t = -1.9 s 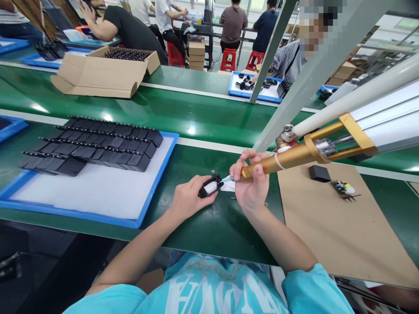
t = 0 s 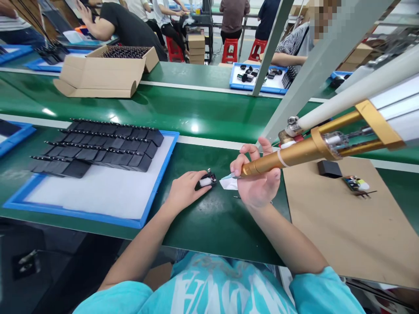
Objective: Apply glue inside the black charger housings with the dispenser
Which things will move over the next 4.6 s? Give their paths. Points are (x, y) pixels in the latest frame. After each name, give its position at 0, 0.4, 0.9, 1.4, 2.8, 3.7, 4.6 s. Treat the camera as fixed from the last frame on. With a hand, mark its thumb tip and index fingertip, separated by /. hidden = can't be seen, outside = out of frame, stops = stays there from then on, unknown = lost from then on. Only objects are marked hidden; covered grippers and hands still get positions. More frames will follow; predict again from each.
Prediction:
gold glue dispenser: (313, 147) (310, 146) (303, 147) (300, 144) (309, 144) (283, 153) (307, 133)
black charger housing: (206, 181) (206, 178) (211, 182) (206, 180) (195, 190) (80, 173) (83, 171)
left hand: (209, 186)/(207, 174) (213, 177)/(216, 171) (215, 181)/(218, 176) (207, 172)/(207, 166) (187, 178)/(200, 170) (99, 171)/(88, 162) (128, 147)/(125, 145)
right hand: (277, 169)/(261, 141) (276, 165)/(262, 139) (272, 165)/(261, 140) (272, 161)/(265, 139) (272, 155)/(267, 138) (271, 155)/(267, 140) (274, 147)/(275, 142)

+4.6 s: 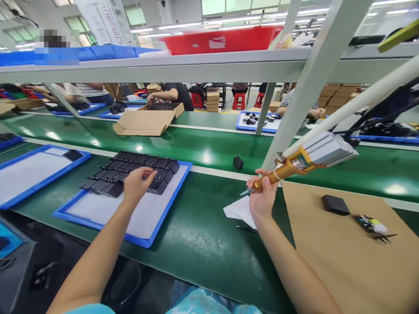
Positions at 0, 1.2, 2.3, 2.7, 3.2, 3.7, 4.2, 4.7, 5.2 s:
gold glue dispenser: (288, 167) (282, 169) (283, 171) (281, 174) (278, 177) stops
black charger housing: (238, 162) (215, 204) (213, 199) (214, 200) (223, 204) (223, 205) (224, 207) (229, 210) (228, 208)
left hand: (154, 173)/(151, 172) (211, 211)/(215, 193) (210, 206)/(208, 195) (215, 208)/(213, 197) (220, 212)/(221, 200) (221, 213)/(221, 200) (224, 215)/(222, 203) (232, 216)/(229, 204) (231, 215)/(227, 204)
right hand: (264, 177)/(266, 173) (261, 176)/(263, 169) (257, 180)/(259, 172) (254, 183)/(258, 177) (250, 189)/(251, 181) (251, 190)/(251, 182) (250, 191)/(251, 180) (249, 195)/(249, 185) (250, 195)/(250, 182)

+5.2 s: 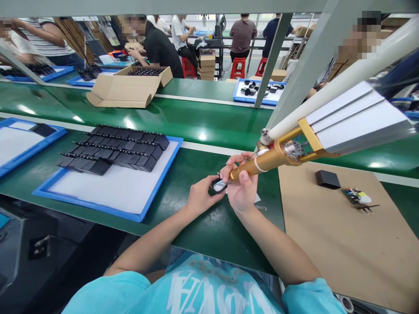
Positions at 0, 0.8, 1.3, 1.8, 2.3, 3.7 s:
gold glue dispenser: (276, 154) (282, 150) (282, 149) (282, 148) (282, 148) (280, 153)
black charger housing: (218, 186) (198, 190) (198, 188) (202, 188) (204, 186) (116, 196)
left hand: (223, 191)/(220, 180) (203, 198)/(204, 185) (208, 190)/(212, 184) (210, 191)/(213, 187) (211, 192)/(210, 182) (143, 188)/(158, 174)
right hand: (242, 171)/(243, 157) (266, 167)/(250, 158) (262, 167)/(249, 159) (260, 166)/(249, 159) (259, 165)/(249, 156) (267, 162)/(255, 155)

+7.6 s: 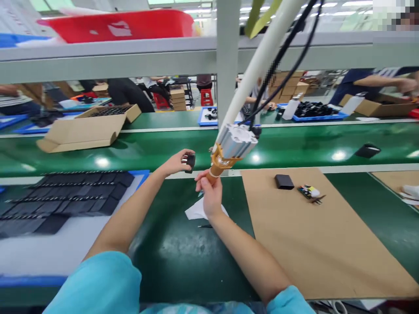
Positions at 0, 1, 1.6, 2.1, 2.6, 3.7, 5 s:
gold glue dispenser: (220, 161) (228, 162) (224, 165) (217, 170) (216, 173) (211, 178) (229, 165)
black charger housing: hidden (160, 213) (160, 212) (169, 213) (171, 215) (180, 218) (169, 211)
right hand: (202, 177)/(201, 176) (207, 176)/(205, 175) (202, 181)/(201, 179) (191, 190)/(197, 180) (193, 193)/(195, 186) (190, 199)/(192, 189) (216, 174)/(209, 177)

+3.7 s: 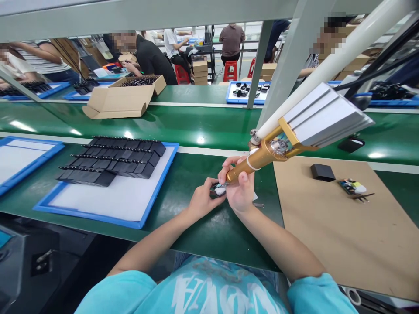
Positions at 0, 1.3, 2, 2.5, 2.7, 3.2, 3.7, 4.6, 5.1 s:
gold glue dispenser: (265, 154) (278, 143) (276, 143) (275, 144) (275, 143) (276, 143) (277, 150) (277, 144) (265, 149)
black charger housing: (218, 190) (206, 183) (211, 182) (210, 182) (213, 183) (202, 181) (160, 191) (102, 177) (110, 177)
left hand: (225, 195)/(220, 184) (211, 189)/(209, 178) (216, 182)/(216, 179) (216, 180)/(217, 180) (218, 183)/(219, 181) (201, 169)/(208, 168) (165, 180)/(171, 172) (116, 177)/(97, 164) (208, 142)/(201, 125)
right hand: (241, 172)/(238, 164) (259, 152)/(251, 155) (254, 154)/(247, 156) (256, 153)/(247, 156) (255, 154)/(247, 156) (256, 153)/(247, 157) (260, 153)/(251, 159) (256, 152)/(249, 156) (252, 154)/(243, 159)

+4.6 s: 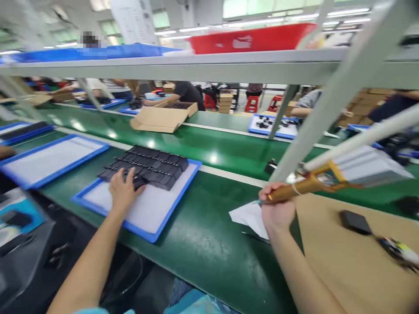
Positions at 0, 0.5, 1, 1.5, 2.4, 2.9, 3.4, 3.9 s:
gold glue dispenser: (309, 183) (296, 185) (299, 185) (303, 185) (306, 182) (308, 185) (311, 185) (307, 185)
black charger housing: (137, 181) (154, 185) stops
black charger housing: (272, 166) (272, 166) (252, 165) (228, 205) (235, 202) (239, 207) (240, 207) (242, 209)
left hand: (144, 183)/(134, 169) (232, 166)/(229, 150) (256, 174)/(247, 160) (219, 212)/(234, 196) (233, 207)/(234, 198) (239, 215)/(238, 203) (240, 215)/(238, 205) (243, 218)/(240, 206)

